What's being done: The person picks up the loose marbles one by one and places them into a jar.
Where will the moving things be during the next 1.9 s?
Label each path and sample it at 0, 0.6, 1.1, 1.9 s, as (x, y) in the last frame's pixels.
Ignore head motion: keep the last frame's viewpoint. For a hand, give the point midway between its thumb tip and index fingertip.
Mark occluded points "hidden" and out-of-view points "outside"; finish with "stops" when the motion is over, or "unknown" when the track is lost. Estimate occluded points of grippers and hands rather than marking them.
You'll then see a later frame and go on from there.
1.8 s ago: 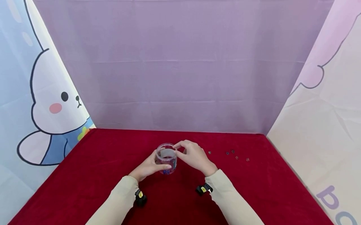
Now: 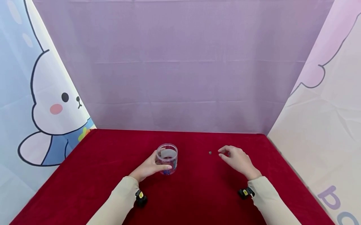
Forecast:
right hand: (218, 155) (239, 154) (247, 154) (247, 159)

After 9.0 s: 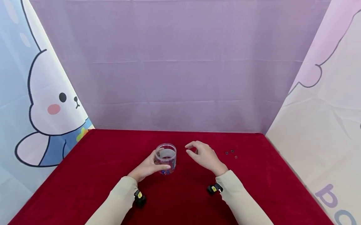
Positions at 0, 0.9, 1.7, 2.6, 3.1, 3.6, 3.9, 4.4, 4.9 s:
right hand: (185, 150) (205, 151) (227, 153) (234, 157) stops

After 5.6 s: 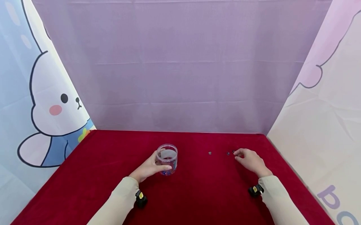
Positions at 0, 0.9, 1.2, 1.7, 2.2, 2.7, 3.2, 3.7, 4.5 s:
small glass marble: (235, 156) (229, 153) (224, 152) (216, 150) (204, 150) (193, 149) (182, 149) (174, 150) hidden
right hand: (234, 157) (228, 154) (223, 153) (215, 152) (203, 152) (191, 151) (180, 151) (172, 152) (172, 152)

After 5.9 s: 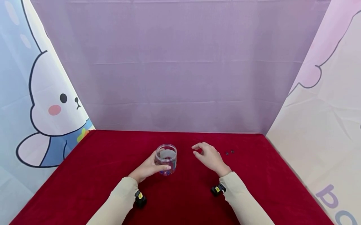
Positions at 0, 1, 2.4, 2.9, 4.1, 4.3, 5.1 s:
small glass marble: hidden hidden (209, 154) (208, 154) (206, 151) (205, 150) (198, 147)
right hand: (192, 152) (205, 149) (208, 156) (207, 156) (204, 152) (203, 151) (197, 149)

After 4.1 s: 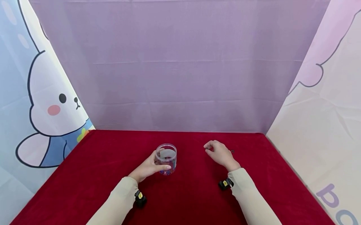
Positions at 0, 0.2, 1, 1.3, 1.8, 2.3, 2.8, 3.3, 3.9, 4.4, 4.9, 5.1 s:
small glass marble: (206, 149) (205, 148) (198, 145) (193, 145) (185, 146) (176, 147) (170, 150) hidden hidden hidden hidden hidden
right hand: (204, 150) (203, 149) (197, 147) (192, 147) (183, 147) (174, 149) (168, 152) (168, 151) (173, 151) (184, 149) (195, 147) (200, 148)

